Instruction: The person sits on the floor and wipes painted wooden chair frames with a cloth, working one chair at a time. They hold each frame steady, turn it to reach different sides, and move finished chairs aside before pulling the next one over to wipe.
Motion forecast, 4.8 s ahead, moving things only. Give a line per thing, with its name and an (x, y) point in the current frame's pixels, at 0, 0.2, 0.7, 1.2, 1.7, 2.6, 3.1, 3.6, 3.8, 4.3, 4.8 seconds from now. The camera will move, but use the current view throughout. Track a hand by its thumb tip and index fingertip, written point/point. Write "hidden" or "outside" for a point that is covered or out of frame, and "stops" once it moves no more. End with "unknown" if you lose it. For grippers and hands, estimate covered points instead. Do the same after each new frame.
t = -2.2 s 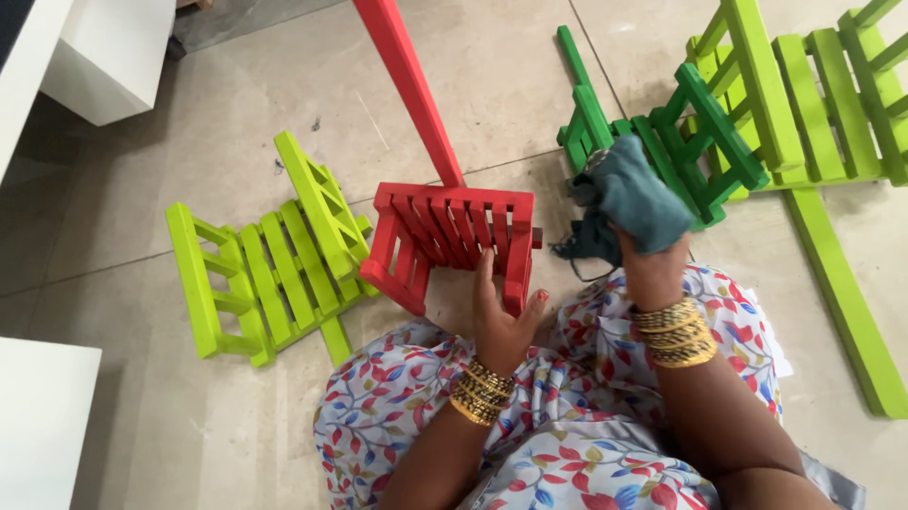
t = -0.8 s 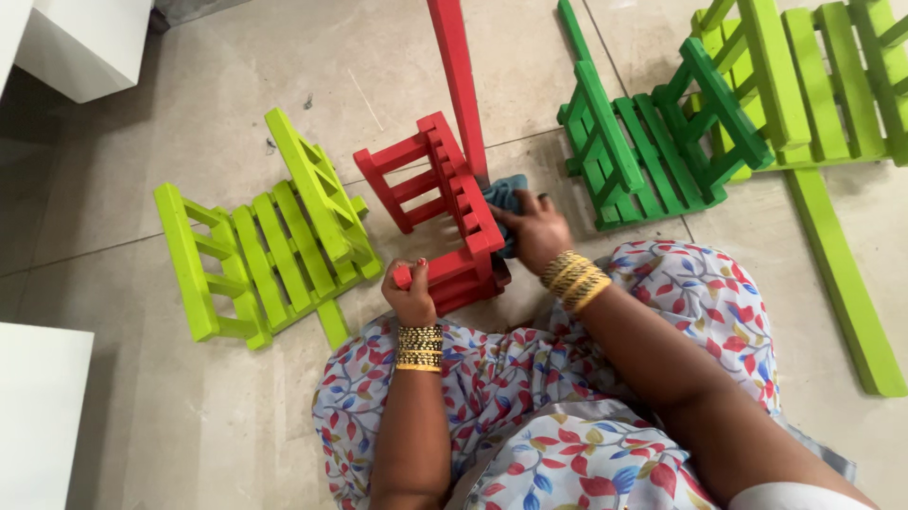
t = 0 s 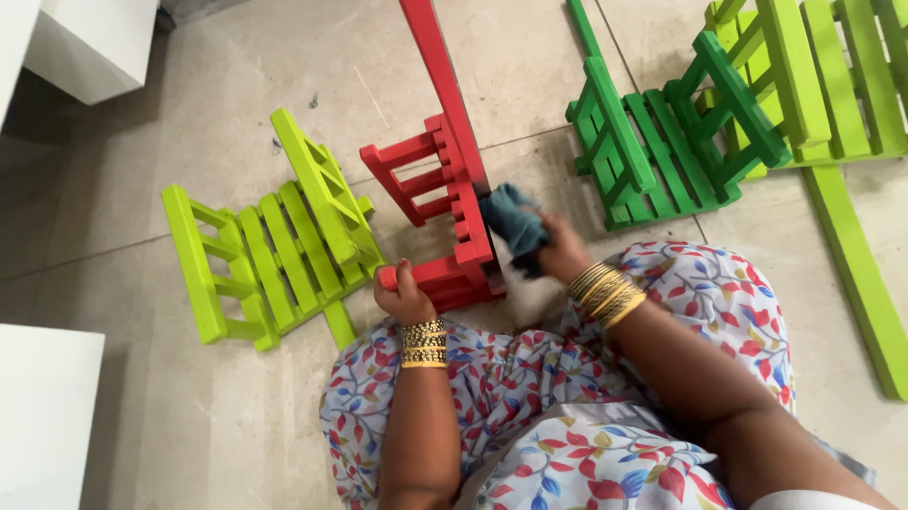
red wooden chair frame: (457, 213) (460, 216) (469, 217) (472, 210) (475, 209) (478, 204) (481, 201) (483, 196) stops
teal cloth: (514, 222) (510, 279) (541, 171) (516, 151) (535, 233) (546, 159) (598, 98) (459, 11) (482, 72) (500, 147) (511, 154)
left hand: (402, 260)/(402, 274) (399, 265)/(401, 273) (397, 259)/(397, 266) (397, 256)/(395, 259) (402, 253)/(400, 261) (407, 245)/(406, 253) (410, 240)/(407, 251) (415, 242)/(412, 253) (417, 244)/(415, 253) stops
right hand: (523, 250)/(515, 206) (510, 295)/(497, 271) (561, 191)/(551, 156) (527, 171)/(524, 150) (503, 256)/(508, 242) (548, 187)/(562, 144) (586, 137)/(607, 95) outside (478, 65)/(515, 1) (495, 127)/(514, 82) unknown

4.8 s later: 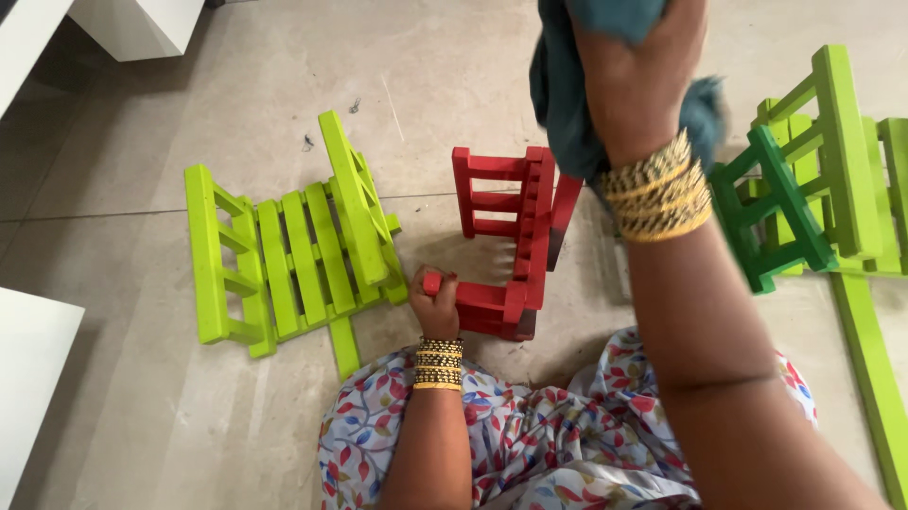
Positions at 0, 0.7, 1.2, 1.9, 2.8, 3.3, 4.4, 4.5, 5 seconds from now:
red wooden chair frame: (528, 235) (534, 235) (539, 237) (210, 224) (208, 275) (229, 280) (245, 287) stops
dark green wooden chair frame: (745, 224) (745, 224) (745, 224) (745, 224) (745, 224) (745, 224) (671, 244) (642, 250) (555, 289)
teal cloth: (569, 206) (578, 217) (593, 322) (569, 321) (571, 327) (568, 332) (581, 259) (551, 270) (624, 212)
left hand: (452, 274)/(446, 285) (479, 278)/(466, 268) (529, 307)/(503, 284) (144, 260)/(137, 256) (268, 166)/(265, 176) (313, 172)/(280, 149) (515, 293)/(507, 282) (508, 280)/(503, 274) (509, 270)/(506, 281)

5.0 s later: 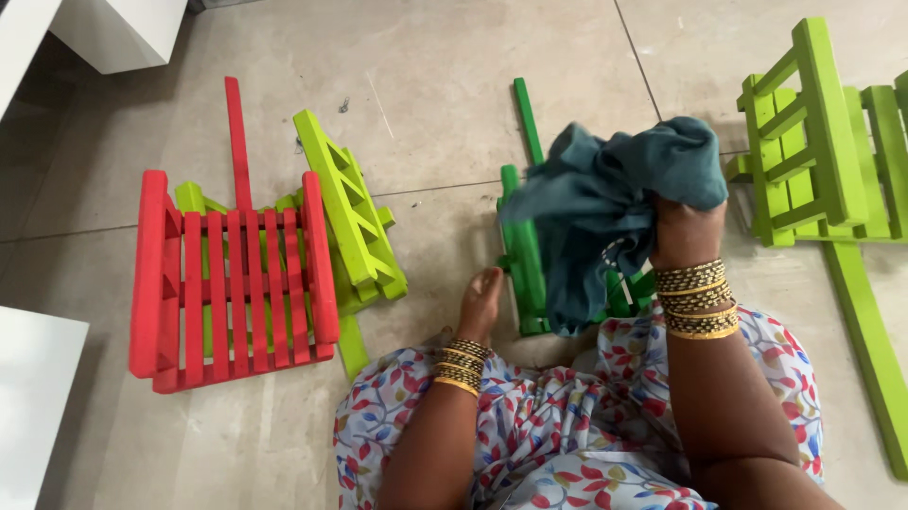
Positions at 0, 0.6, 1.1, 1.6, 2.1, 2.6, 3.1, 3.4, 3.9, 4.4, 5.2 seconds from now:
dark green wooden chair frame: (546, 276) (581, 237) (588, 249) (583, 248) (576, 253) (569, 267) (577, 255) (574, 256) (569, 263) (571, 269) (527, 245)
teal cloth: (607, 198) (736, 154) (521, 266) (494, 172) (509, 283) (547, 221) (535, 225) (548, 273) (552, 257) (555, 222) (562, 329)
left hand: (501, 261)/(499, 272) (571, 310)/(562, 284) (560, 316)/(555, 278) (534, 308)/(526, 285) (535, 299)/(538, 286) (529, 302)/(513, 286) (531, 301)/(519, 286) (534, 303)/(524, 293) (528, 304)/(520, 292) (530, 305)/(520, 294) (500, 285)/(488, 270)
right hand: (642, 198)/(640, 176) (861, 170)/(809, 132) (537, 303)/(536, 250) (500, 174)/(508, 136) (535, 307)/(529, 279) (560, 207)/(566, 177) (525, 245)/(528, 233) (548, 311)/(539, 287) (581, 261)/(567, 237) (555, 250)/(547, 226) (582, 317)/(557, 298)

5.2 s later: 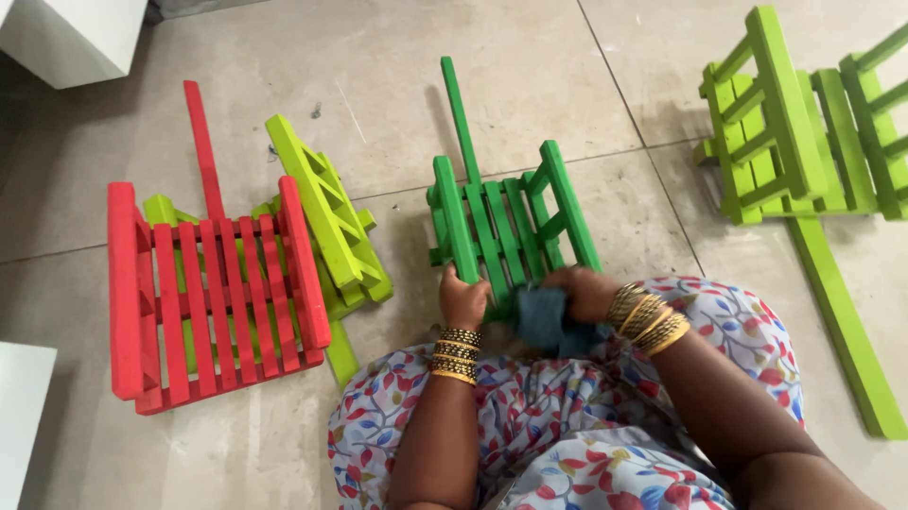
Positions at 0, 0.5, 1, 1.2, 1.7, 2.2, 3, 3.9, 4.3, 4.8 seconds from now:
dark green wooden chair frame: (508, 238) (500, 240) (493, 233) (490, 235) (491, 236) (492, 238) (493, 249) (494, 240) (497, 255) (500, 240)
teal cloth: (548, 319) (533, 169) (507, 288) (506, 250) (496, 273) (502, 261) (481, 211) (514, 296) (483, 206) (481, 237)
left hand: (484, 279)/(471, 266) (477, 280)/(459, 265) (477, 281)/(459, 271) (480, 284)/(461, 273) stops
right hand: (566, 305)/(541, 288) (545, 191)/(538, 161) (526, 282)/(514, 262) (519, 241)/(525, 225) (513, 268)/(509, 250) (519, 245)/(521, 229) (496, 214)/(499, 186) (532, 305)/(532, 287) (499, 209)/(499, 182) (478, 289)/(466, 269)

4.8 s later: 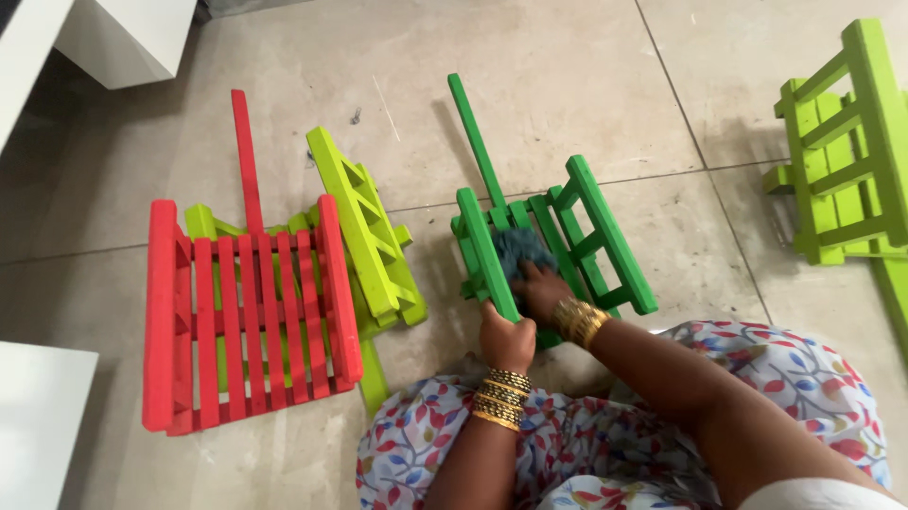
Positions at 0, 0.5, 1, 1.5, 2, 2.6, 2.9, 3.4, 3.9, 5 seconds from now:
dark green wooden chair frame: (542, 261) (542, 260) (556, 267) (549, 255) (561, 262) (562, 212) (567, 228) (580, 253) stops
teal cloth: (521, 255) (555, 297) (534, 247) (563, 337) (616, 208) (650, 237) (655, 288) (845, 193) (622, 35) (651, 49)
left hand: (521, 316)/(500, 299) (523, 317)/(503, 299) (524, 317)/(502, 293) (523, 310)/(505, 293) (528, 310)/(510, 293) (521, 299)/(494, 283) (521, 284)/(491, 285) (515, 284)/(493, 266) (521, 287)/(510, 280) (525, 289)/(517, 282)
right hand: (515, 310)/(503, 287) (577, 291)/(545, 275) (539, 293)/(516, 269) (598, 332)/(570, 319) (589, 224)/(618, 199) (621, 247)/(647, 228) (631, 299)/(652, 272) (832, 164)/(832, 169) outside (661, 10)/outside

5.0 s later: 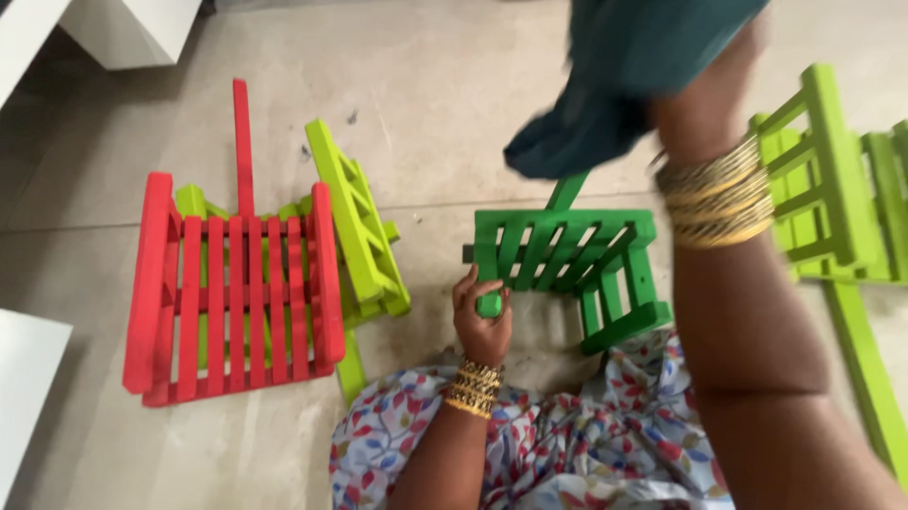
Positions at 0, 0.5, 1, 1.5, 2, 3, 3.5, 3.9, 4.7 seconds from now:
dark green wooden chair frame: (563, 255) (558, 257) (572, 255) (563, 260) (580, 262) (496, 273) (506, 269) (498, 257) (507, 273)
teal cloth: (631, 71) (560, 173) (473, 222) (617, 219) (524, 224) (597, 309) (582, 345) (547, 332) (592, 288)
left hand: (506, 290)/(498, 282) (508, 288)/(499, 278) (502, 288)/(478, 264) (511, 290)/(502, 280) (509, 291)/(495, 284) (418, 269)/(400, 268) (437, 259)/(402, 238) (506, 355)/(495, 290) (498, 341)/(495, 316)
right hand: (642, 36)/(659, 25) (559, 162)/(589, 127) (486, 244)/(477, 217) (647, 231)/(630, 209) (542, 234)/(528, 210) (596, 325)/(599, 291) (588, 332)/(582, 311) (550, 333)/(557, 302) (596, 285)/(600, 270)

